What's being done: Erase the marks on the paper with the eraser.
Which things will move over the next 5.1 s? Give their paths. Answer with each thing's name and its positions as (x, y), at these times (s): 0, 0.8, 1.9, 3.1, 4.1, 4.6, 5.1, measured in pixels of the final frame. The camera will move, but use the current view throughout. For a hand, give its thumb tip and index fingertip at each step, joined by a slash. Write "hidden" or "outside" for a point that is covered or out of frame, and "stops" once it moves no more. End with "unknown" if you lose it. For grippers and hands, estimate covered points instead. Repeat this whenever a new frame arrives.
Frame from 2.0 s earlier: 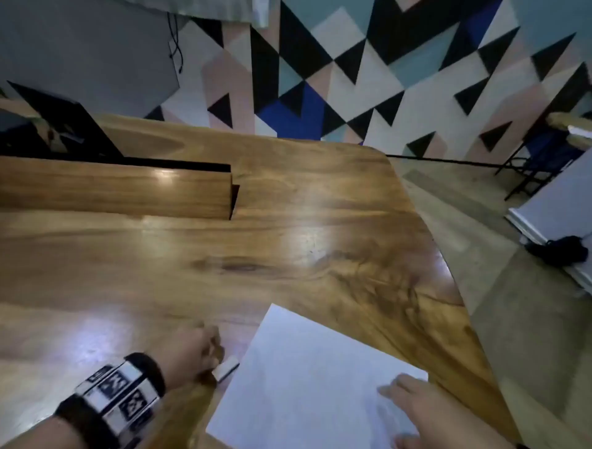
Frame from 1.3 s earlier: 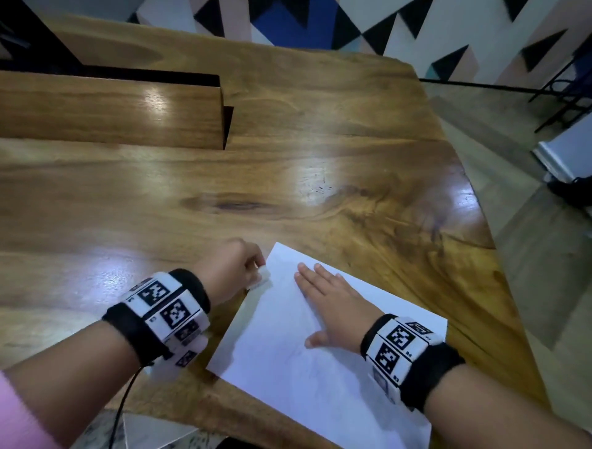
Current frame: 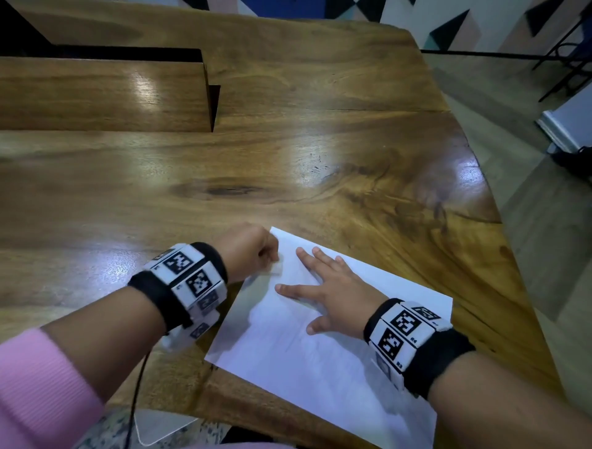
small white eraser: (274, 268) (271, 277) (268, 292) (298, 261) (292, 265) (277, 305) (293, 268)
left hand: (272, 258)/(275, 261) (272, 279)/(266, 278) (268, 293)/(265, 291) (299, 265)/(300, 256) (294, 265)/(289, 258) (276, 309)/(275, 302) (295, 272)/(292, 266)
right hand: (303, 325)/(273, 283) (303, 328)/(275, 293) (303, 328)/(275, 293) (307, 317)/(312, 248) stops

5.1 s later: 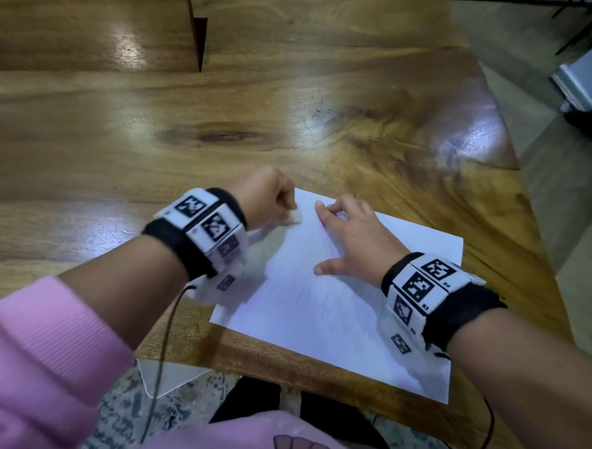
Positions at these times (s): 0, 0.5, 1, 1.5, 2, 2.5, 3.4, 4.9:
small white eraser: (293, 217) (292, 240) (308, 222) (311, 228) (316, 214) (303, 260) (327, 214) (324, 219)
left hand: (296, 221)/(293, 215) (291, 236)/(293, 231) (297, 223)/(305, 217) (310, 222)/(313, 220) (317, 220)/(314, 217) (303, 254)/(304, 252) (325, 211)/(324, 210) (324, 215)/(322, 214)
right hand: (308, 267)/(313, 196) (308, 267)/(314, 194) (325, 277)/(331, 204) (326, 276)/(332, 203) (325, 282)/(332, 203) stops

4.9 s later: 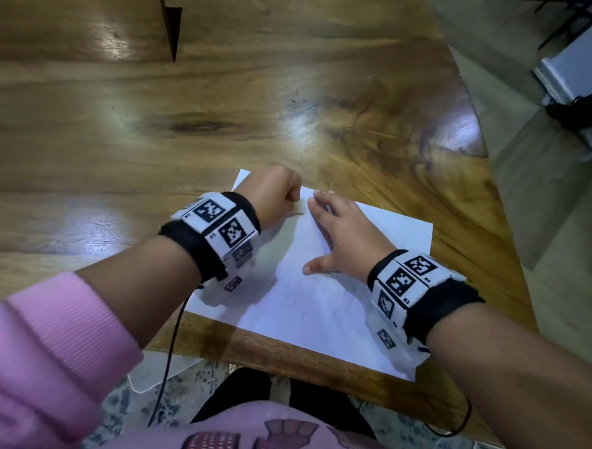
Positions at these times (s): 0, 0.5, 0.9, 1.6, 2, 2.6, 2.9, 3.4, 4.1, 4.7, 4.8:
small white eraser: (297, 207) (291, 254) (291, 233) (307, 207) (304, 236) (303, 253) (309, 238) (299, 272) (299, 271) (306, 244) (301, 273)
left hand: (297, 203)/(295, 202) (288, 246)/(288, 248) (285, 227)/(289, 228) (307, 203)/(305, 202) (303, 227)/(306, 226) (301, 246)/(305, 247) (306, 231)/(306, 230) (300, 264)/(300, 264) (300, 262)/(300, 262) (306, 240)/(306, 241) (302, 267)/(301, 267)
right hand: (298, 269)/(308, 193) (298, 268)/(308, 192) (313, 276)/(322, 193) (317, 276)/(327, 195) stops

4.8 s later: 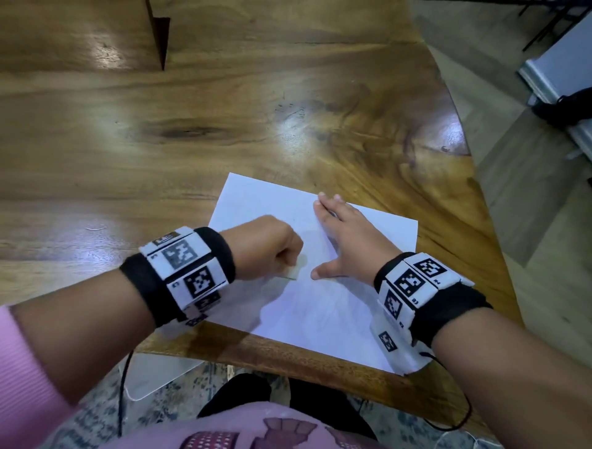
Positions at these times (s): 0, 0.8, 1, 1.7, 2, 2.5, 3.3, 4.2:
small white eraser: (290, 272) (283, 285) (292, 265) (274, 304) (281, 268) (271, 297) (261, 291) (273, 241)
left hand: (291, 266)/(289, 266) (282, 279)/(280, 276) (293, 263)/(291, 259) (269, 296)/(272, 296) (280, 264)/(277, 261) (264, 287)/(265, 293) (261, 279)/(260, 279) (268, 235)/(271, 237)
right hand: (307, 275)/(313, 197) (306, 290)/(314, 197) (307, 290)/(314, 198) (304, 295)/(315, 197) (304, 297)/(314, 198) (304, 297)/(315, 198) (286, 302)/(292, 206) (285, 301)/(292, 207)

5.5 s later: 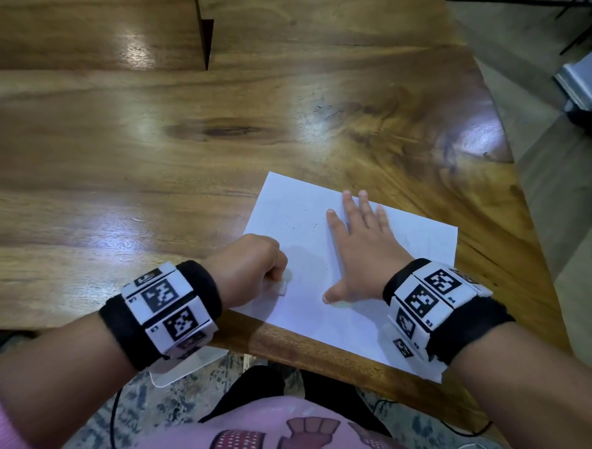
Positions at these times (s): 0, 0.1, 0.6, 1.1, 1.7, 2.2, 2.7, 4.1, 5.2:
small white eraser: (278, 288) (278, 288) (274, 284) (277, 296) (289, 249) (287, 255) (280, 244) (265, 254) (253, 282)
left hand: (269, 272)/(275, 279) (270, 275)/(276, 280) (270, 277)/(270, 276) (272, 291)/(275, 288) (282, 246)/(288, 246) (281, 251)/(285, 249) (276, 241)/(275, 240) (267, 256)/(263, 251) (257, 279)/(250, 275)
right hand: (318, 298)/(327, 206) (303, 298)/(321, 207) (298, 297)/(320, 206) (298, 297)/(320, 207) (297, 297)/(320, 207) (294, 301)/(319, 209) (294, 301)/(318, 208) (275, 296)/(286, 213) (275, 296)/(286, 213)

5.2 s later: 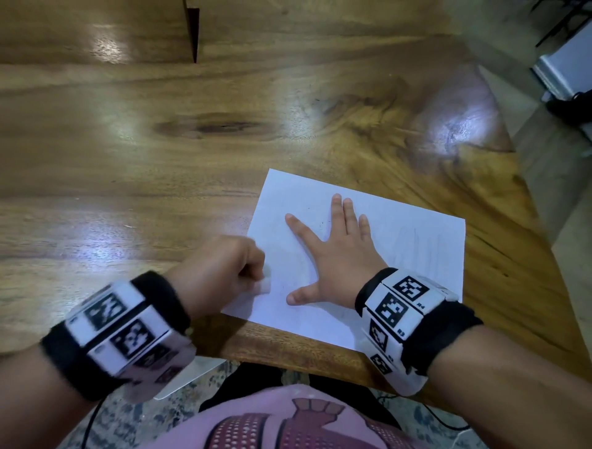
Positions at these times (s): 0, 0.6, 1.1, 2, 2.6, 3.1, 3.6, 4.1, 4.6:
small white eraser: (261, 286) (267, 250) (272, 219) (274, 242) (270, 257) (367, 211) (365, 218) (353, 275) (365, 221)
left hand: (264, 282)/(257, 279) (263, 242)/(268, 242) (269, 216)/(272, 213) (267, 229)/(273, 235) (263, 245)/(270, 248) (365, 204)/(369, 205) (362, 213)/(364, 208) (352, 266)/(353, 268) (362, 217)/(365, 215)
right hand: (283, 299)/(291, 211) (284, 301)/(291, 212) (284, 301)/(295, 210) (285, 300)/(304, 205) (371, 293)/(378, 203) (375, 291)/(386, 200) stops

